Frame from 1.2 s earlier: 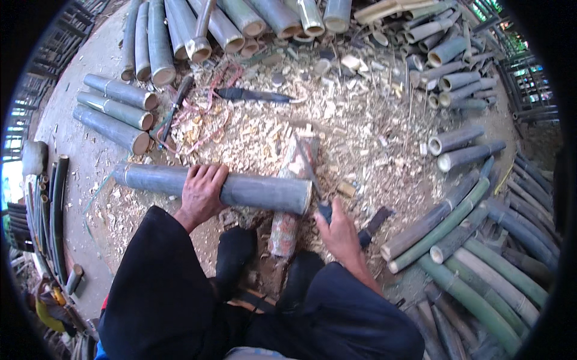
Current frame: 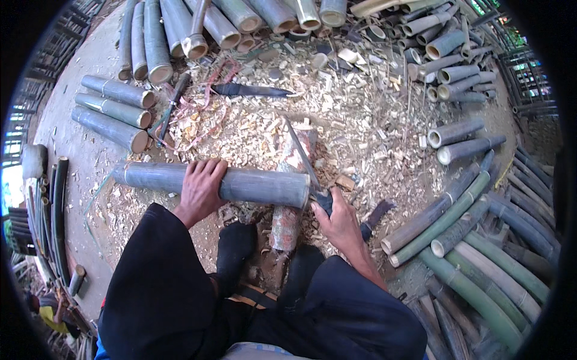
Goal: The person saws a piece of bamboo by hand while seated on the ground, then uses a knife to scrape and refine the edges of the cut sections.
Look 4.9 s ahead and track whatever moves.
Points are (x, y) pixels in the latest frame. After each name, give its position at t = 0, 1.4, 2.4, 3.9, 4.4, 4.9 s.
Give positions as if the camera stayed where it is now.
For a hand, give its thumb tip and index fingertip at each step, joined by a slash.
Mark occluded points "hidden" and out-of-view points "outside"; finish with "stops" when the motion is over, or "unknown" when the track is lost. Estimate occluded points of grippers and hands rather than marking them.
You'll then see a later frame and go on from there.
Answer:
long knife with dark wrapped handle: (307, 164) (313, 166) (308, 166) (322, 169) (314, 174) (312, 167)
left hand: (225, 202)/(226, 165) (216, 203)/(220, 176) (226, 200)/(227, 174) (223, 203)/(220, 169) stops
right hand: (315, 204)/(328, 194) (311, 218)/(328, 206) (317, 209)/(329, 201) (317, 222)/(336, 205) (317, 210)/(333, 197) (320, 210)/(332, 201)

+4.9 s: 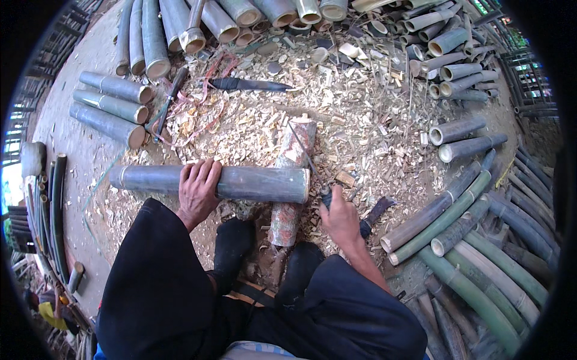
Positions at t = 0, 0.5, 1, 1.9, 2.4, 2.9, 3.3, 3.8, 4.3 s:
thick gray-green bamboo tube: (211, 181) (207, 183) (204, 183) (204, 183) (207, 183) (211, 183) (211, 182) (210, 185) (198, 189)
long knife with dark wrapped handle: (310, 162) (304, 165) (299, 161) (304, 159) (314, 171) (304, 160) (314, 162) (303, 160) (289, 159)
left hand: (218, 188)/(217, 162) (214, 202)/(215, 169) (212, 199)/(212, 171) (218, 197)/(213, 167) (218, 201)/(219, 169) (225, 198)/(223, 168) (225, 197)/(224, 169) (225, 194)/(220, 165) (216, 198)/(208, 170)
right hand: (318, 206)/(330, 197) (313, 204)/(328, 195) (310, 208)/(325, 199) (307, 218)/(326, 202) (312, 212)/(329, 200) (318, 205)/(332, 196) (324, 203)/(335, 196) (315, 208)/(329, 200) (301, 212)/(316, 198)

